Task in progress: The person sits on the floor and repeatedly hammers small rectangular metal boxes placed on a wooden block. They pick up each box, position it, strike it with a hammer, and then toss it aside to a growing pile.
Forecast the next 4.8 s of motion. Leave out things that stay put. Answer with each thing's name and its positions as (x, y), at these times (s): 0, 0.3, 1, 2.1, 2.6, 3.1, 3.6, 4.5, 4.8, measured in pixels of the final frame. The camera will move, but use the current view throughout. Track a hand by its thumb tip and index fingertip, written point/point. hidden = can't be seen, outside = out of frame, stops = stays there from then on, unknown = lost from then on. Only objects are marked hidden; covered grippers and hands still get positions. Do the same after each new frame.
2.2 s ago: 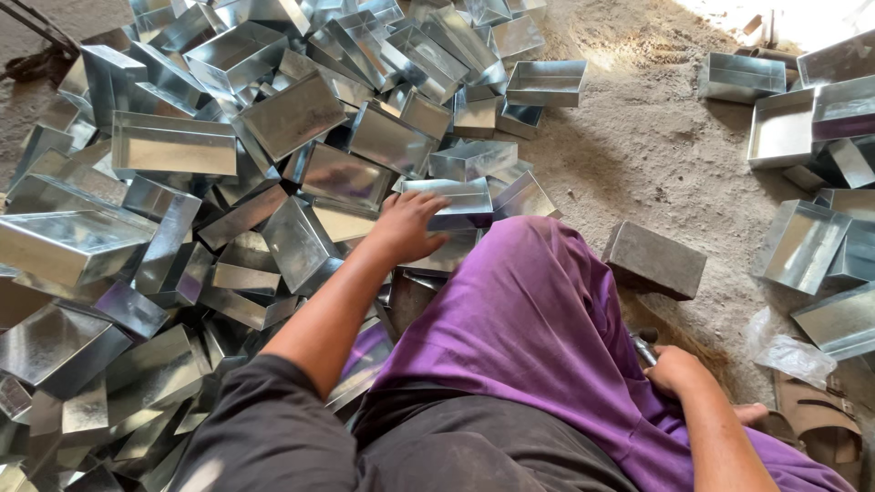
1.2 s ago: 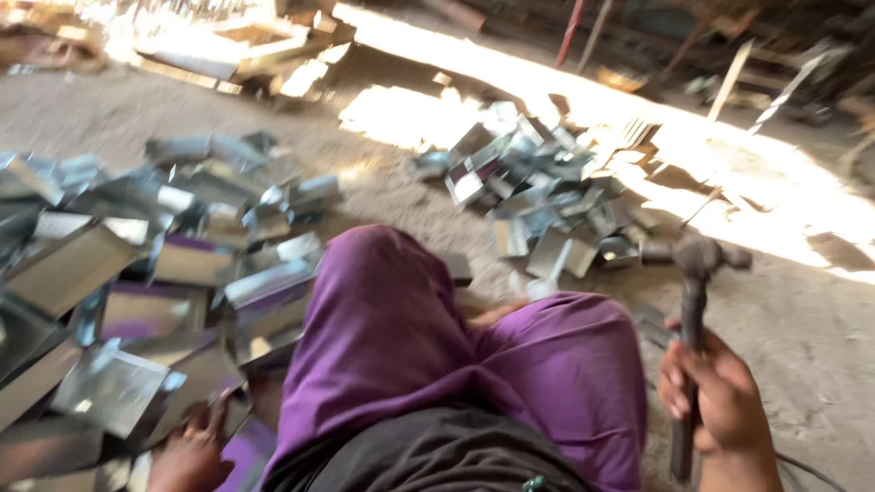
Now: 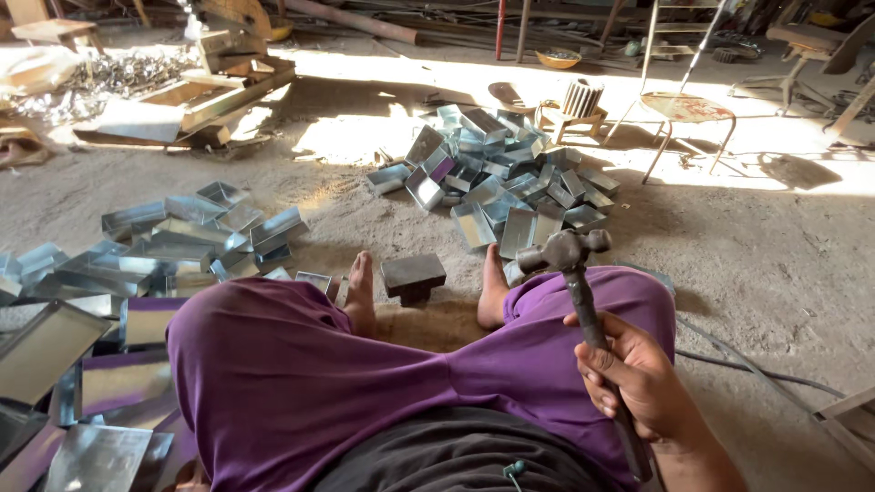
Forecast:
ball-peen hammer: (588, 321) (579, 324) (518, 287) (481, 272) (472, 278) (450, 270) (430, 259) (411, 221) (463, 187)
rectangular sheet-metal box: (161, 437) (161, 437) (161, 437) (232, 298) (395, 294) (381, 300) (379, 297) (418, 294) (378, 293)
left hand: (240, 466)/(193, 424) (241, 461)/(193, 423) (243, 484)/(198, 444) (234, 256)/(213, 237) (363, 262)/(371, 246) (391, 268)/(393, 263) (387, 271)/(391, 266) (389, 265)/(390, 260) (381, 262)/(389, 258)
right hand: (583, 349)/(568, 328) (569, 344)/(556, 324) (508, 303)/(499, 291) (472, 274)/(471, 273) (462, 282)/(464, 282) (444, 276)/(452, 262) (431, 269)/(438, 256) (415, 230)/(420, 221) (455, 210)/(457, 207)

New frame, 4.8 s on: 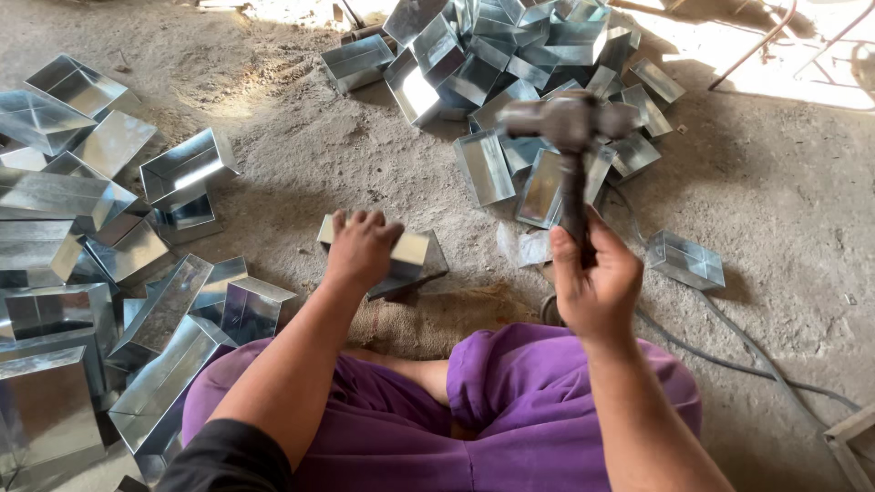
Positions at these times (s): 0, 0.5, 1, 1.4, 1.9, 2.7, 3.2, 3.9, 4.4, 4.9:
ball-peen hammer: (573, 191) (463, 256) (490, 251) (464, 282) (590, 268) (496, 257) (641, 237) (468, 269) (503, 270) (498, 268)
rectangular sheet-metal box: (375, 250) (372, 251) (385, 254) (387, 253) (363, 277) (390, 259) (395, 231) (398, 224) (385, 290) (384, 281)
left hand: (388, 242)/(399, 231) (385, 241)/(394, 233) (399, 255)/(382, 220) (394, 291)/(384, 214) (373, 270)/(347, 254) (401, 299)/(384, 219) (408, 273)/(362, 203) (412, 269)/(361, 201) (373, 287)/(375, 224) (378, 264)/(371, 237)
right hand: (554, 244)/(554, 226) (468, 281)/(478, 264) (488, 278)/(493, 271) (466, 299)/(476, 277) (548, 296)/(562, 261) (485, 275)/(485, 277) (611, 284)/(610, 264) (475, 292)/(477, 283) (493, 284)/(491, 290) (489, 284)/(489, 288)

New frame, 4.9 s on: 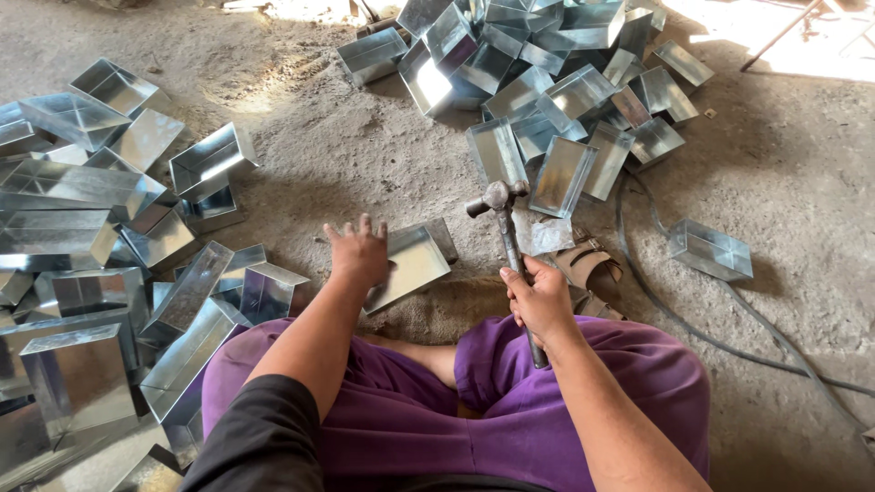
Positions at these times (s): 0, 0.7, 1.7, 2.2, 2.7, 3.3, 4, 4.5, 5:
ball-peen hammer: (511, 253) (622, 236) (464, 243) (491, 232) (458, 248) (479, 257) (508, 243) (474, 257) (499, 240)
rectangular sheet-metal box: (399, 268) (379, 244) (385, 238) (391, 253) (394, 257) (388, 248) (391, 268) (376, 271) (390, 252)
left hand: (393, 251)/(386, 226) (383, 234)/(389, 224) (392, 230)/(395, 221) (407, 253)/(390, 214) (405, 296)/(396, 218) (395, 289)/(385, 212) (400, 275)/(375, 218) (386, 262)/(358, 235) (400, 290)/(390, 217)
right hand: (502, 269)/(502, 273) (573, 277)/(576, 260) (475, 266)/(482, 249) (492, 257)/(500, 236) (465, 266)/(470, 246) (481, 280)/(487, 260) (507, 271)/(507, 259) (479, 285)/(488, 271) (499, 271)/(503, 255)

